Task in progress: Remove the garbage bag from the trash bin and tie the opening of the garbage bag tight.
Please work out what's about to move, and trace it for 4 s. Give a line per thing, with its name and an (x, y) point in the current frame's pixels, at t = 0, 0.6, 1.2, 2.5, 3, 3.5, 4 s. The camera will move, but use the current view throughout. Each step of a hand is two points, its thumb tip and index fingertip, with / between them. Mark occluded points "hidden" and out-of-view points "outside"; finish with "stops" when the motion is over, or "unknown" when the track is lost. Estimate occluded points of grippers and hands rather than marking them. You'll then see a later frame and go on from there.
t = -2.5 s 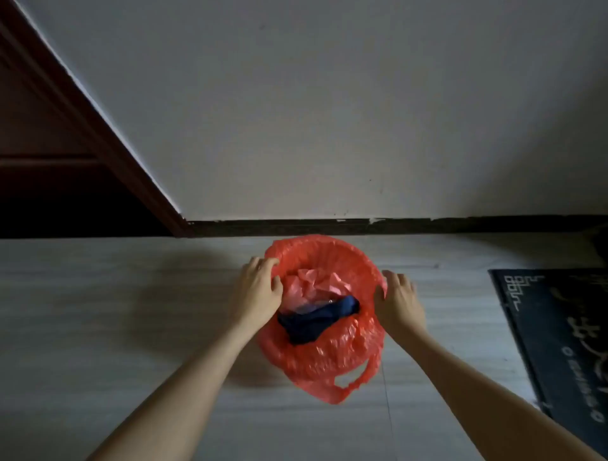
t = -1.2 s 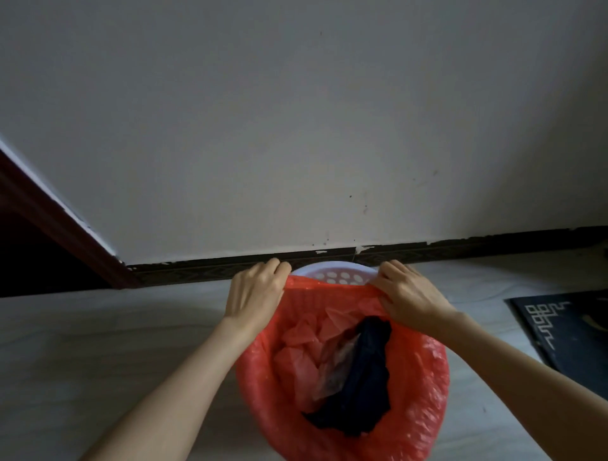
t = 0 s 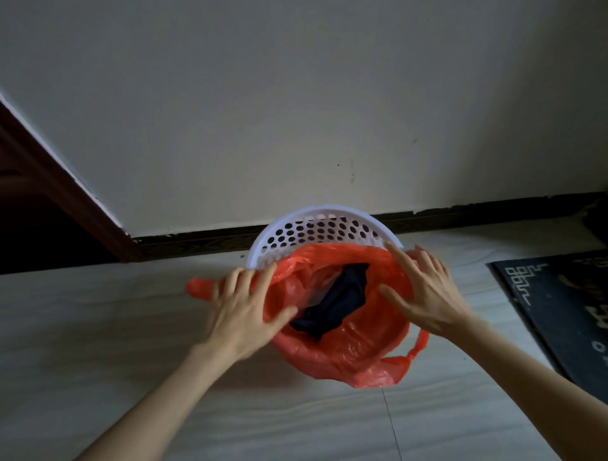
red plastic garbage bag: (334, 312) (344, 303) (344, 287) (350, 289) (343, 294) (355, 294) (336, 188)
left hand: (290, 305)/(270, 267) (282, 304)/(258, 265) (320, 304)/(301, 287) (333, 331)/(337, 312) (297, 294)/(298, 275) (288, 261)/(286, 265) (226, 192)/(224, 185)
right hand: (379, 288)/(386, 242) (410, 294)/(410, 282) (366, 285)/(373, 247) (360, 321)/(352, 259) (359, 319)/(347, 302) (385, 260)/(379, 256) (374, 125)/(369, 113)

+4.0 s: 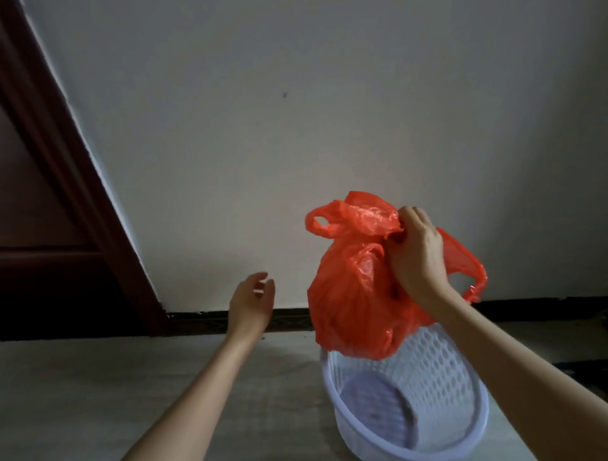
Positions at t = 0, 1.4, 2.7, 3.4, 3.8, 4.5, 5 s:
red plastic garbage bag: (363, 285) (186, 416) (220, 390) (222, 440) (228, 455) outside outside
left hand: (268, 279)/(265, 273) (120, 338)/(100, 302) (186, 365)/(185, 360) (187, 394)/(187, 390) (195, 401)/(190, 415) (201, 394)/(212, 398) (211, 406)/(217, 403)
right hand: (393, 240)/(389, 232) (294, 335)/(316, 312) (263, 332)/(264, 331) (235, 410)/(246, 374) (248, 382)/(242, 383) (253, 389)/(246, 394) (251, 378)/(247, 385)

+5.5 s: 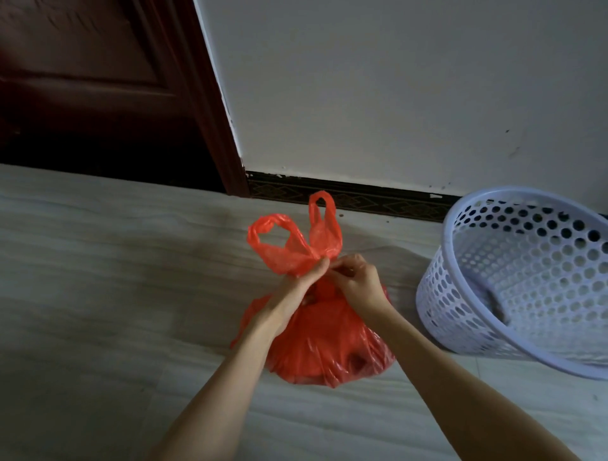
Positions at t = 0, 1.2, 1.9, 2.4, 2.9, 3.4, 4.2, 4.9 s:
red plastic garbage bag: (321, 333) (321, 335) (319, 340) (321, 326) (312, 324) (308, 320) (306, 317) (327, 339)
left hand: (331, 258)/(336, 263) (314, 279)/(309, 278) (311, 286)/(310, 274) (278, 259)/(287, 275) (226, 297)/(232, 303) (254, 268)/(262, 284) (293, 267)/(305, 265) (291, 287)/(298, 291)
right hand: (325, 273)/(323, 270) (316, 310)/(315, 305) (321, 288)/(308, 285) (360, 270)/(359, 266) (391, 300)/(398, 297) (382, 292)/(358, 280) (332, 284)/(331, 289) (348, 298)/(350, 295)

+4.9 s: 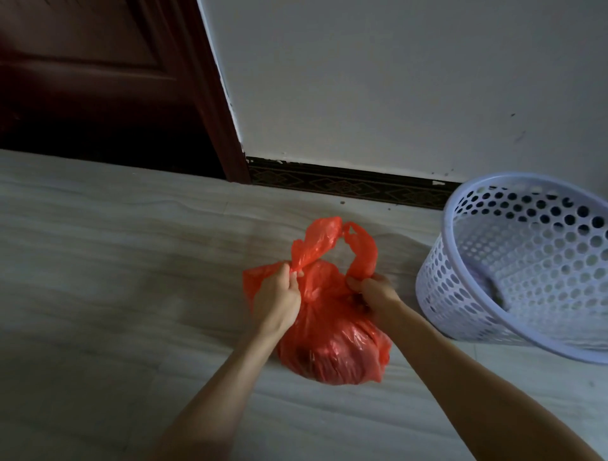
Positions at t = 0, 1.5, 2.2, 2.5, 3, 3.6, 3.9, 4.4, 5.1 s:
red plastic garbage bag: (325, 323) (310, 305) (311, 294) (303, 321) (292, 325) (288, 320) (288, 319) (301, 317) (312, 322)
left hand: (289, 271)/(296, 276) (307, 290)/(303, 281) (286, 298)/(303, 304) (292, 306)/(310, 294) (309, 287)/(302, 277) (296, 310)/(304, 288) (297, 308)/(298, 286) (297, 309)/(290, 308) (306, 306)/(301, 304)
right hand: (347, 283)/(349, 281) (332, 321)/(316, 314) (336, 289)/(331, 267) (329, 321)/(339, 324) (328, 339)/(318, 333) (313, 306)/(299, 286) (306, 299)/(295, 288) (316, 304)/(314, 300) (326, 294)/(326, 295)

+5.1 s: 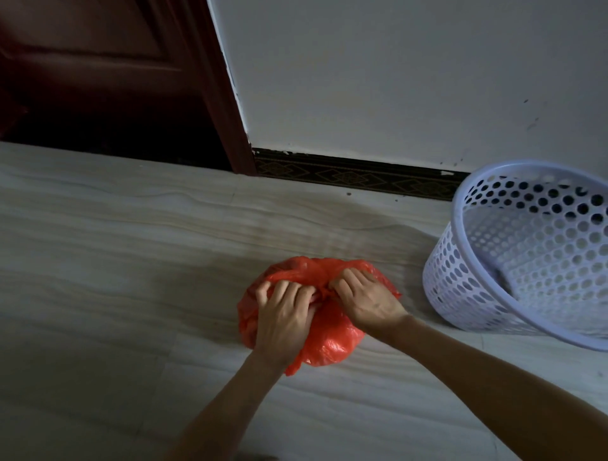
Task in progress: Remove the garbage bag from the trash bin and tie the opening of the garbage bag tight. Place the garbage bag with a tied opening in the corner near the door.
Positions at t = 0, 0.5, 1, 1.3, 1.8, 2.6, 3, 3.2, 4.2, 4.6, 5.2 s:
red plastic garbage bag: (320, 311) (326, 311) (320, 303) (47, 116) hidden hidden hidden hidden hidden hidden hidden
left hand: (314, 296)/(309, 294) (289, 291)/(297, 294) (257, 316)/(253, 300) unknown
right hand: (334, 284)/(334, 285) (354, 291)/(349, 290) (359, 312)/(354, 309) outside/(70, 56) unknown

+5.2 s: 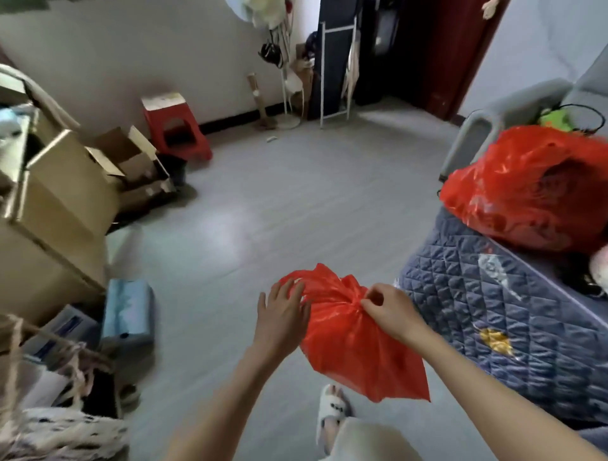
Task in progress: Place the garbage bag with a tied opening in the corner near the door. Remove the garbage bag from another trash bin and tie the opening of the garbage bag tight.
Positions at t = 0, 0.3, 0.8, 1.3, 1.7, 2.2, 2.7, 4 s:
red plastic garbage bag: (353, 337) (348, 209) (347, 122) (396, 72) (440, 47) (475, 42) (494, 88) (511, 46)
left hand: (309, 297)/(302, 275) (318, 190)/(315, 181) (317, 110)/(314, 106) (383, 65)/(385, 63) (422, 48)/(423, 47) (467, 40)/(469, 39) (486, 88)/(497, 80) (512, 51)/(514, 58)
right hand: (362, 303)/(362, 306) (352, 195)/(354, 199) (356, 116)/(357, 120) (404, 75)/(405, 77) (448, 53)/(448, 56) (483, 55)/(482, 57) (495, 101)/(494, 104) (506, 59)/(509, 62)

